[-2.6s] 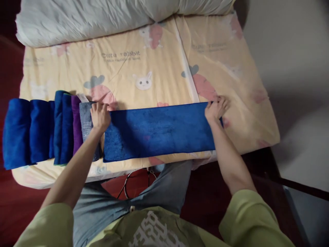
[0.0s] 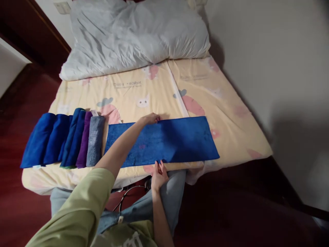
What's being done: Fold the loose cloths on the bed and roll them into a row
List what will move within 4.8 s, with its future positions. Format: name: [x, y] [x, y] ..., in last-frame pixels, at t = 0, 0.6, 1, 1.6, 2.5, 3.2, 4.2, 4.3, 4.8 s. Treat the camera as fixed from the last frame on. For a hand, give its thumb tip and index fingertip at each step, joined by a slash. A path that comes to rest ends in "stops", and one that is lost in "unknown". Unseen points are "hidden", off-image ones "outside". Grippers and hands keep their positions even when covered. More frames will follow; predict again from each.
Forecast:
blue microfiber towel: [162, 141] [161, 141] [160, 142] [149, 143] [75, 83] [36, 106] [111, 110] [109, 123] [122, 96]
left hand: [156, 122]/[160, 121] [157, 123]/[161, 122] [156, 120]/[161, 121] [138, 96]/[140, 92] unknown
right hand: [157, 162]/[160, 160] [158, 162]/[160, 161] [158, 162]/[160, 161] [185, 166]/[190, 156] unknown

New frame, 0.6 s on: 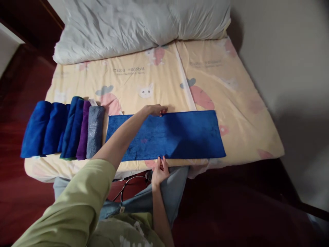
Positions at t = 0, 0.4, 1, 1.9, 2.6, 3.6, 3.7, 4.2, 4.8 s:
blue microfiber towel: [163, 136] [163, 136] [152, 140] hidden outside [105, 102] [102, 120] [121, 84] [131, 140]
left hand: [160, 116]/[165, 115] [160, 113]/[164, 114] [140, 85]/[143, 79] unknown
right hand: [160, 158]/[162, 156] [160, 158]/[162, 156] [192, 170]/[197, 157] unknown

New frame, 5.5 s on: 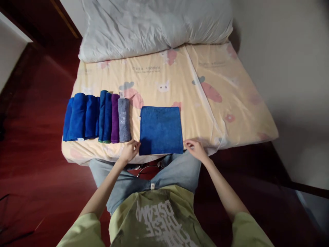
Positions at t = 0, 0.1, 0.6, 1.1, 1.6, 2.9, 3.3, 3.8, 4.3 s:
left hand: [140, 143]/[141, 145] [140, 135]/[140, 136] [142, 149]/[141, 148] [141, 152]/[140, 151] [142, 156]/[140, 154] [141, 127]/[142, 127] [144, 112]/[145, 110] [142, 112]/[144, 111] [136, 121]/[135, 122]
right hand: [185, 143]/[182, 142] [184, 136]/[183, 135] [181, 148]/[183, 147] [184, 150]/[184, 148] [182, 152]/[182, 150] [182, 135]/[183, 132] [175, 113]/[176, 109] [175, 112]/[174, 112] [184, 122]/[183, 121]

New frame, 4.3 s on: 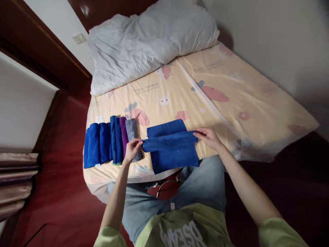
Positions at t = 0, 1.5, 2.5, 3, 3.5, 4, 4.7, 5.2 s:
blue microfiber towel: [171, 145] [170, 145] [162, 146] [163, 166] [170, 207] [165, 145] [162, 126] [163, 124]
left hand: [143, 140]/[143, 140] [149, 129]/[148, 130] [116, 138]/[114, 132] [104, 152]/[98, 140] [108, 225]/[101, 196] [135, 132]/[131, 130] [145, 112]/[144, 107] [161, 133]/[159, 126]
right hand: [190, 133]/[189, 132] [178, 121]/[179, 120] [212, 123]/[214, 121] [237, 125]/[240, 118] [267, 173]/[264, 158] [194, 115]/[193, 112] [167, 105]/[166, 100] [165, 129]/[164, 122]

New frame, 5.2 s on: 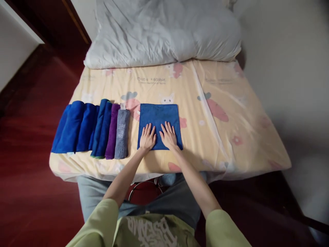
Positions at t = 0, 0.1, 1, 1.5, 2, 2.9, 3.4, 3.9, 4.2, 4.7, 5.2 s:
blue microfiber towel: [159, 126] [159, 126] [158, 132] [159, 135] [160, 137] [161, 135] [160, 136] [160, 141] [160, 144] [160, 141] [161, 141]
left hand: [155, 135]/[155, 126] [154, 139]/[154, 130] [138, 155]/[144, 149] [135, 154]/[138, 152] [137, 152]/[138, 151] [137, 152]/[139, 151] [139, 158]/[142, 151] [137, 162]/[142, 156] [135, 164]/[140, 160] [136, 154]/[137, 153] [138, 154]/[139, 152]
right hand: [161, 132]/[161, 124] [164, 136]/[164, 127] [183, 155]/[174, 149] [183, 156]/[181, 153] [184, 154]/[182, 155] [182, 151]/[182, 151] [183, 159]/[179, 152] [184, 162]/[178, 157] [185, 166]/[180, 162] [185, 158]/[186, 162] [183, 154]/[184, 158]

